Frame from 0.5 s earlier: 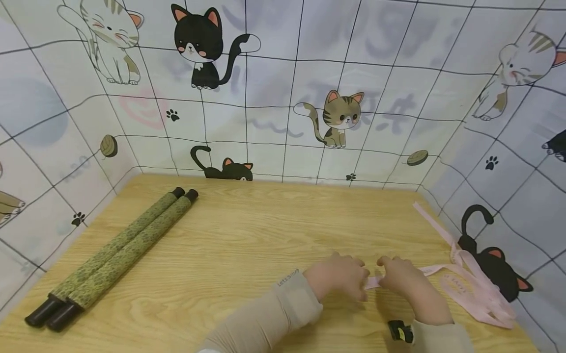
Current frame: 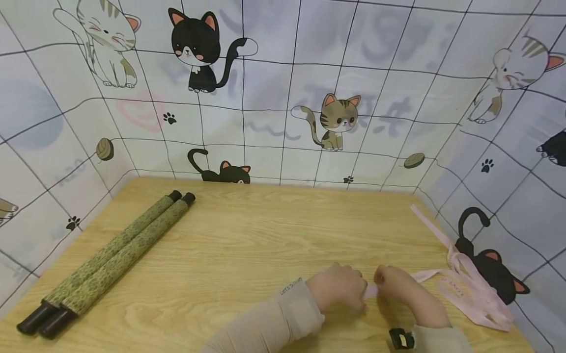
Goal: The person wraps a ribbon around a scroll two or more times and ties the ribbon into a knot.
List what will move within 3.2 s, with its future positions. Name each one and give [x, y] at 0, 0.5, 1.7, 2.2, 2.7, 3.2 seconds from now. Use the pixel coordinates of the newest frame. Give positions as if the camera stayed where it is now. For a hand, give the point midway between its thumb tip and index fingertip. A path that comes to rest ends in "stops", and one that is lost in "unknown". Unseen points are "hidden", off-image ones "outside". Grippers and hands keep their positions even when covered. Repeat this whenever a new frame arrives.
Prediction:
pink printed ribbon: [467, 285] [465, 286] [465, 291] [458, 302] [343, 275] [335, 274]
left hand: [366, 304] [369, 299] [326, 264] [276, 254] [222, 252] [168, 255]
right hand: [382, 286] [375, 291] [351, 281] [351, 284] [351, 281] [365, 282]

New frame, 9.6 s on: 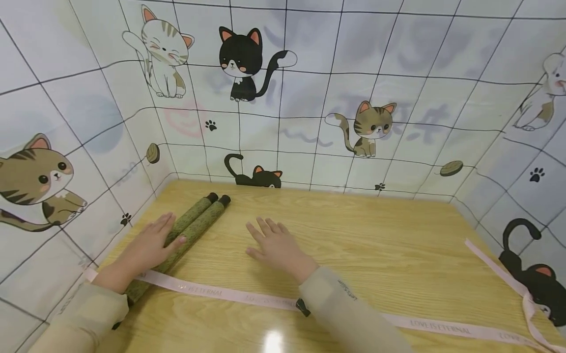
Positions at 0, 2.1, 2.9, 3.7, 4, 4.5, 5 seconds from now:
green patterned scroll with black ends: [175, 245] [172, 249] [196, 238] [211, 206] [217, 197] [234, 200] [254, 207]
left hand: [183, 227] [164, 251] [189, 237] [202, 206] [207, 200] [224, 202] [247, 212]
right hand: [250, 237] [187, 259] [201, 242] [215, 214] [220, 207] [238, 208] [261, 214]

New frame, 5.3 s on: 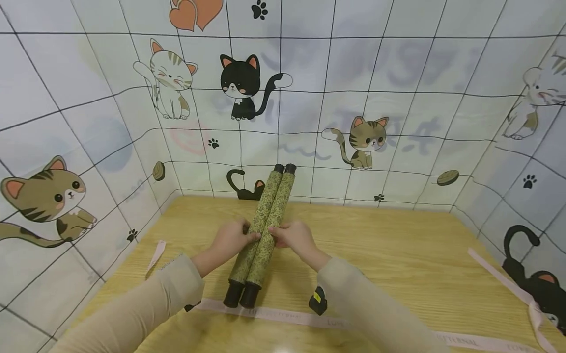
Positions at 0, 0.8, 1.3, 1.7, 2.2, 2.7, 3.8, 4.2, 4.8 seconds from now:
green patterned scroll with black ends: [264, 227] [298, 270] [311, 279] [313, 280] [313, 281] stops
pink printed ribbon: [332, 322] [332, 322] [332, 322] [332, 322] [332, 322] [332, 322] [360, 333] [371, 334] [380, 324]
left hand: [258, 234] [293, 278] [305, 291] [307, 296] [305, 298] [288, 306] [277, 306] [262, 294] [248, 272]
right hand: [274, 232] [309, 271] [321, 285] [324, 290] [326, 292] [344, 318] [358, 321] [378, 319] [403, 296]

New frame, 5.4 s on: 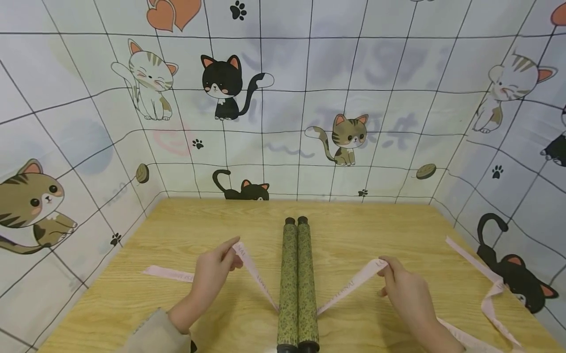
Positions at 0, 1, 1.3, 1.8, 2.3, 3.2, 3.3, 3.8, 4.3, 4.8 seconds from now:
pink printed ribbon: [349, 287] [358, 264] [356, 255] [340, 240] [320, 241] [303, 249] [302, 248] [311, 245] [313, 242] [319, 233]
left hand: [240, 244] [250, 207] [263, 197] [306, 204] [335, 220] [322, 199] [320, 198] [284, 189] [251, 185] [214, 180]
right hand: [386, 263] [394, 211] [386, 189] [351, 169] [318, 176] [306, 231] [304, 231] [317, 226] [327, 229] [334, 231]

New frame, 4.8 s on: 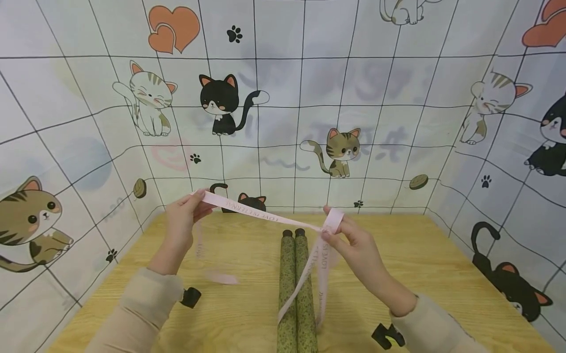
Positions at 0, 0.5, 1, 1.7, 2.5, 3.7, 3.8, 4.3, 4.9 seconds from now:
pink printed ribbon: [314, 240] [316, 246] [312, 251] [313, 255] [311, 258] [310, 266] [310, 267] [300, 253] [303, 264]
left hand: [212, 192] [228, 223] [252, 245] [322, 283] [312, 302] [314, 260] [315, 266] [292, 265] [262, 246]
right hand: [329, 240] [326, 241] [320, 231] [320, 230] [324, 236] [324, 242] [325, 243] [327, 235] [350, 227]

